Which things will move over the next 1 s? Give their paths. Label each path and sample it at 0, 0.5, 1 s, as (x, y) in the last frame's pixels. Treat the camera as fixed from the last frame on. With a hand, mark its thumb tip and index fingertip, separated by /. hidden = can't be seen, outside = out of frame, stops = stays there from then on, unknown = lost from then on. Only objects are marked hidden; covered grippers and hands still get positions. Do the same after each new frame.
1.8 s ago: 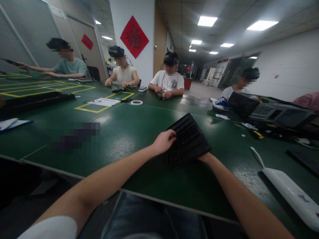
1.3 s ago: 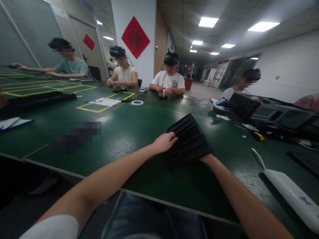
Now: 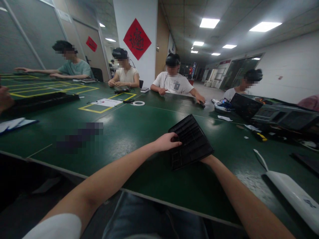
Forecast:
black plastic compartment tray: (190, 141) (170, 125) (139, 125)
small black handheld device: hidden (202, 138) (213, 141)
left hand: (181, 145)/(178, 138) (164, 128)/(158, 127) (142, 126)/(135, 126)
right hand: (189, 146)/(183, 139) (201, 143)/(200, 135) (211, 143)/(213, 138)

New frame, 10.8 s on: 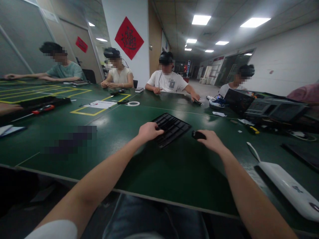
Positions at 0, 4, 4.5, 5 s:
black plastic compartment tray: (169, 129) (186, 140) (186, 140) (182, 136)
left hand: (162, 132)/(157, 131) (173, 140)/(172, 141) (171, 135)/(171, 135) (173, 137)/(169, 135)
right hand: (198, 141)/(197, 133) (185, 145)/(179, 141) (184, 143)/(177, 139) (188, 144)/(184, 137)

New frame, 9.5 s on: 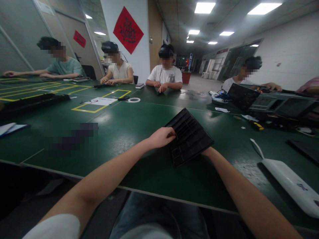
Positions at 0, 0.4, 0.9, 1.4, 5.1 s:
black plastic compartment tray: (188, 137) (189, 137) (171, 124) (148, 125) (189, 137)
left hand: (175, 137)/(174, 138) (175, 136)/(173, 134) (163, 128)/(159, 129) (148, 126)/(143, 126) (172, 138)/(176, 137)

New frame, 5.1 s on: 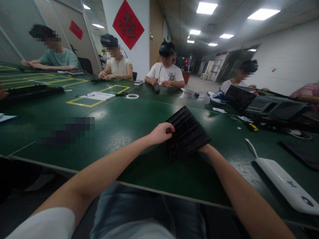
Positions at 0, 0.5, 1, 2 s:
black plastic compartment tray: (187, 134) (187, 134) (187, 134) (141, 120)
left hand: (170, 135)/(174, 134) (171, 135)/(174, 133) (176, 138)/(174, 131) (142, 122)/(136, 122)

